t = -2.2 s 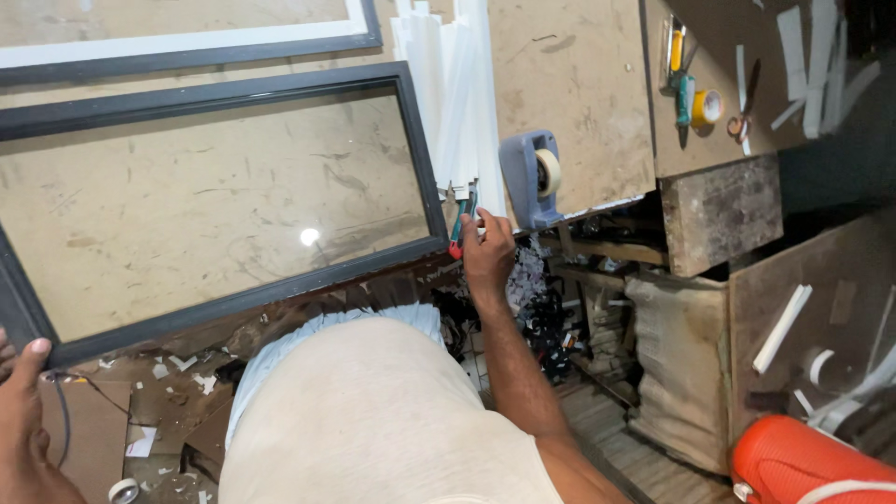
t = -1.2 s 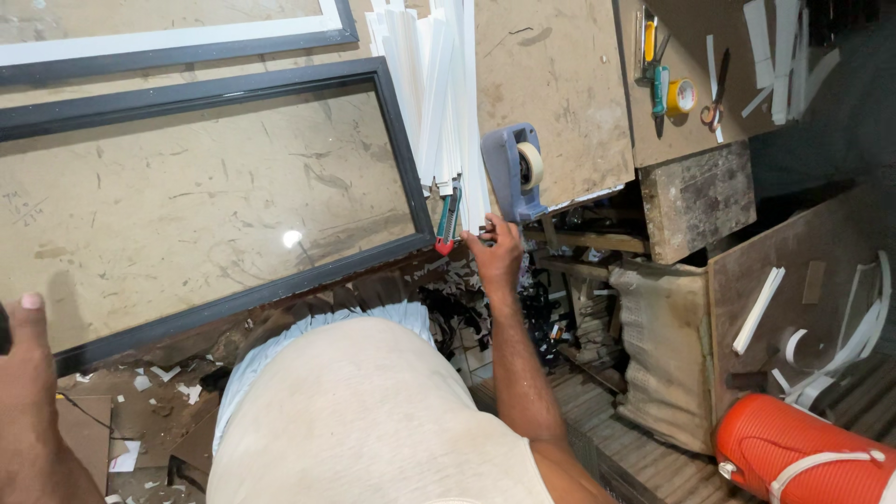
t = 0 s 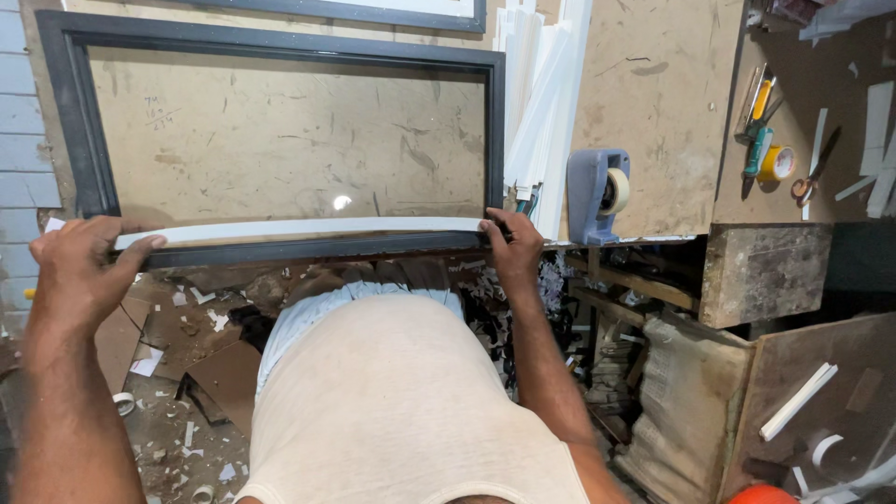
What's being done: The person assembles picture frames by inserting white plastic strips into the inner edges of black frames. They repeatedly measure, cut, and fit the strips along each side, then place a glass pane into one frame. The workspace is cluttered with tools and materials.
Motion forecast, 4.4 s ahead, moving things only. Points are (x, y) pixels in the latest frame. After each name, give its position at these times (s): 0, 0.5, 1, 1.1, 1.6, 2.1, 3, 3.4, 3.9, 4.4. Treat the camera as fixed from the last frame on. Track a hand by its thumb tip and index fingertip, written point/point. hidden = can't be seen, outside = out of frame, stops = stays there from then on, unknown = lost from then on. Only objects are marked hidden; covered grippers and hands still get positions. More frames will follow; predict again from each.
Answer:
long white plastic strip: hidden hidden hidden hidden hidden (461, 77) (300, 78) (276, 69) (280, 67) (282, 61)
left hand: (158, 245)/(136, 241) (163, 274)/(154, 264) (134, 274)/(131, 270) (127, 270)/(128, 270) (109, 256)/(112, 258) (365, 239)/(357, 199) (95, 82)/(98, 68) (97, 91)/(79, 65) (92, 87)/(62, 47) (52, 127)/(76, 142)
right hand: (487, 222)/(490, 213) (474, 245)/(484, 231) (543, 235)/(562, 235) (547, 237)/(564, 238) (559, 241)/(562, 243) (468, 221)/(481, 217) (481, 84)/(480, 76) (484, 94)/(486, 71) (489, 97)/(487, 67) (520, 141)/(529, 151)

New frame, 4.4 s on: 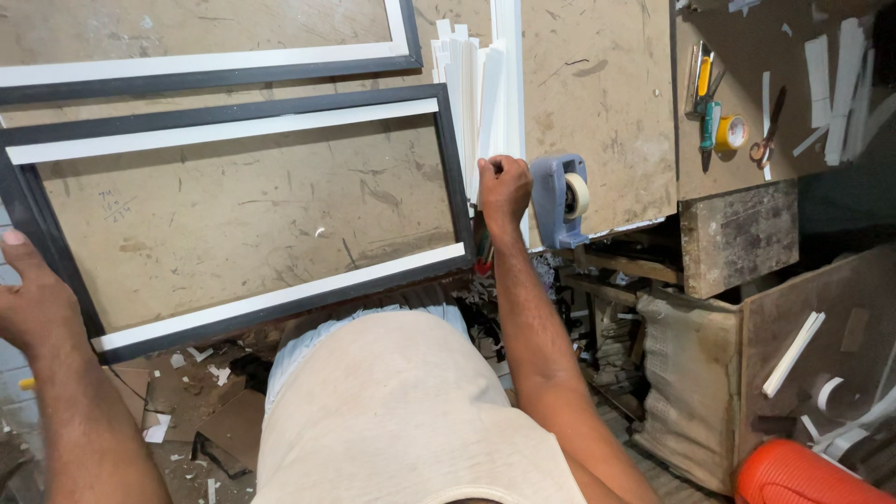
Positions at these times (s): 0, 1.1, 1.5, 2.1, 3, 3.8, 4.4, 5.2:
short white plastic strip: (490, 105) (487, 128) (435, 170) stops
left hand: (19, 238)/(46, 244) (435, 201)/(427, 182) (434, 202)/(429, 176) (441, 210)/(439, 182) (441, 213)/(439, 181) (440, 253)/(439, 182) stops
right hand: (476, 161)/(487, 170) (494, 175)/(491, 172) (449, 212)/(459, 199) (585, 216)/(594, 213) (574, 246)/(578, 246) (461, 254)/(469, 236) (454, 252)/(470, 242) (577, 223)/(576, 224)

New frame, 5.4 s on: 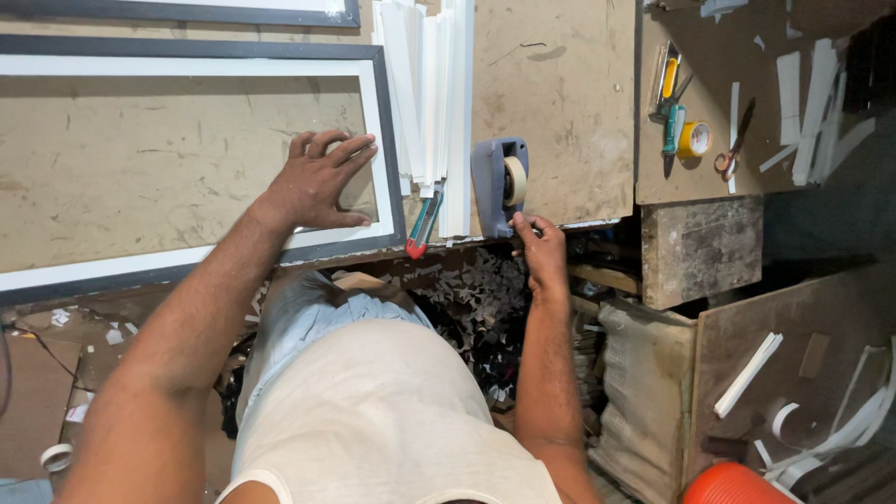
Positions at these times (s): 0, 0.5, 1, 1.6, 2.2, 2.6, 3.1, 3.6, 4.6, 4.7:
short white plastic strip: hidden hidden hidden hidden hidden hidden hidden (405, 81) (340, 145) (333, 142)
left hand: (362, 228)/(370, 152) (362, 228)/(368, 154) (398, 191)/(391, 151) (363, 125)/(363, 123) (361, 103)/(335, 69) (364, 106)/(335, 69) (361, 107)/(350, 62) (357, 107)/(355, 49) (340, 159)/(348, 160) (332, 161)/(340, 164)
right hand: (519, 216)/(513, 222) (514, 236)/(513, 236) (457, 243)/(462, 238) (370, 131)/(382, 112) (365, 55)/(368, 57) (356, 58)/(361, 54) (391, 68)/(427, 29) (414, 154)/(427, 162) (514, 215)/(512, 220) (515, 216)/(511, 220)

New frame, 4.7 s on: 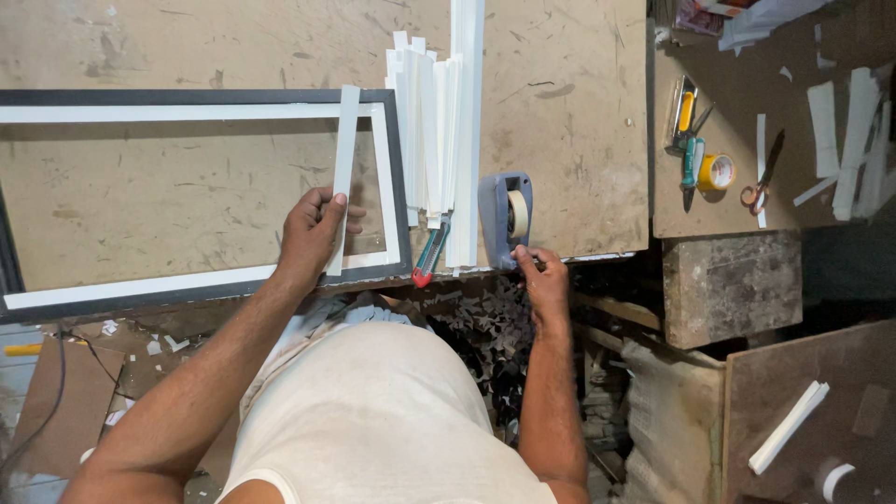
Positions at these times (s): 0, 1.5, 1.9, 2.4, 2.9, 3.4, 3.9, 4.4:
short white plastic strip: (343, 179) (22, 210) outside outside (4, 204) stops
left hand: (340, 197)/(349, 199) (25, 242)/(5, 201) outside (0, 261)/outside (17, 286)/outside stops
right hand: (520, 249)/(518, 253) (270, 330)/(278, 335) (181, 346)/(190, 346) (47, 311)/(52, 301) (17, 299)/(45, 289) (16, 296)/(46, 289) outside/(26, 285) outside/(1, 304)

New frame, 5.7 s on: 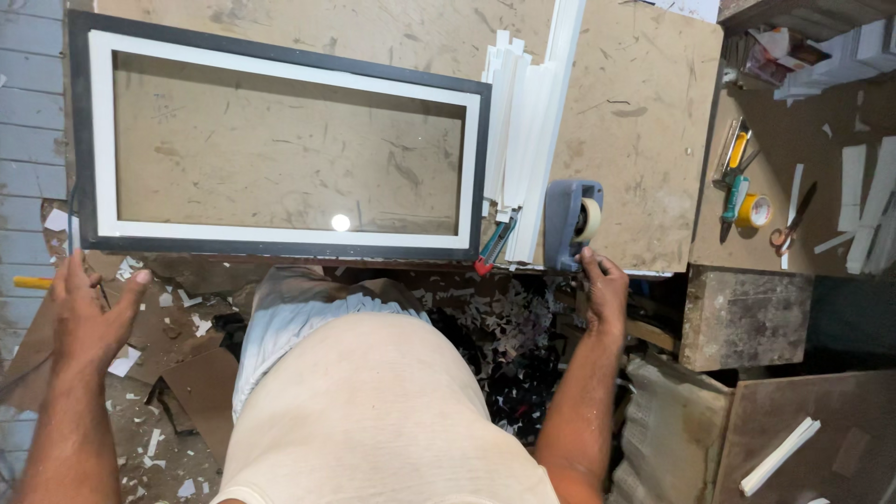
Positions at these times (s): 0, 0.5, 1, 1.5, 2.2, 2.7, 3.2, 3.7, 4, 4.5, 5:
black picture frame with glass: (287, 147) (287, 147) (287, 147) (287, 147) (287, 147) (287, 147) (287, 147) (250, 130) (295, 146) (246, 142) outside
long white plastic strip: (287, 235) (287, 235) (287, 235) (287, 235) (287, 235) (287, 235) (287, 235) (259, 228) (298, 241) (249, 226) outside
long white plastic strip: (287, 70) (287, 70) (287, 70) (287, 70) (287, 70) (287, 70) (287, 70) (250, 51) (295, 71) (230, 32) outside
short white plastic strip: (468, 171) (468, 171) (468, 171) (468, 171) (468, 171) (468, 171) (468, 171) (448, 120) (481, 166) (445, 159) outside
short white plastic strip: (104, 134) (104, 134) (104, 134) (104, 134) (79, 132) (98, 57) (77, 41) (55, 48) (40, 53) (12, 61) outside
left hand: (148, 277)/(70, 250) (131, 204)/(115, 204) (323, 216)/(316, 193) (264, 151)/(264, 148) (158, 90)/(106, 43) (193, 100)/(146, 74) (191, 97)/(132, 53) (198, 103)/(127, 37) (179, 82)/outside (66, 134)/(21, 112) outside
right hand: (586, 250)/(579, 260) (576, 271)/(577, 273) (481, 266)/(488, 255) (265, 184)/(272, 120) (113, 17)/(122, 16) (103, 25)/(115, 18) (102, 23)/outside (398, 145)/(419, 136) (469, 216)/(490, 213) (455, 206)/(471, 203) outside

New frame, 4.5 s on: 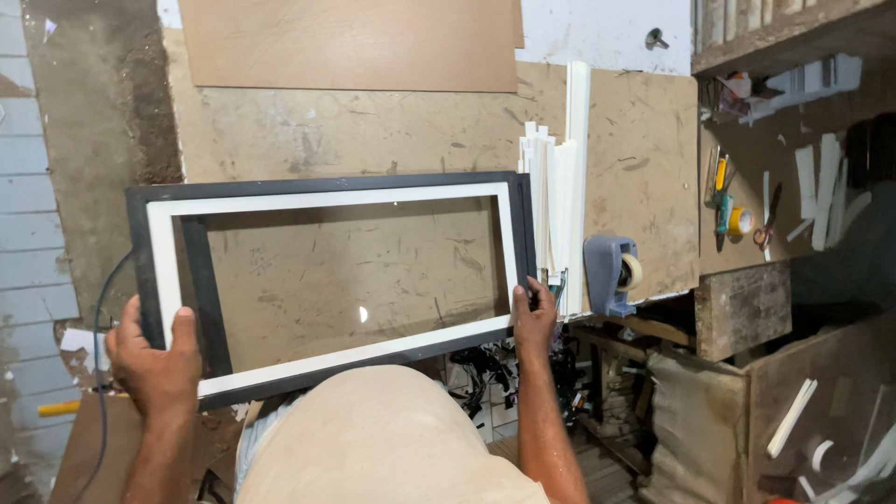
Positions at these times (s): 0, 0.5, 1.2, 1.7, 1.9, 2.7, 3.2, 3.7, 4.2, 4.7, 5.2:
black picture frame with glass: (343, 280) (343, 89) (295, 113) (295, 113) hidden hidden hidden hidden hidden hidden hidden
long white plastic strip: (357, 353) (355, 157) (334, 162) hidden hidden hidden hidden hidden hidden hidden hidden
long white plastic strip: (330, 199) outside (302, 20) hidden hidden hidden hidden hidden hidden hidden hidden
short white plastic strip: (508, 252) (509, 81) (485, 120) hidden hidden hidden hidden hidden hidden hidden hidden
short white plastic strip: (165, 280) (162, 59) (126, 86) hidden hidden hidden hidden hidden hidden hidden hidden
left hand: (187, 314)/(138, 302) (178, 60)/(128, 57) (131, 479)/(116, 477) outside outside outside outside outside outside outside outside
right hand: (518, 286)/(527, 278) (519, 101)/(520, 100) (398, 340)/(392, 333) outside outside outside outside outside outside outside outside

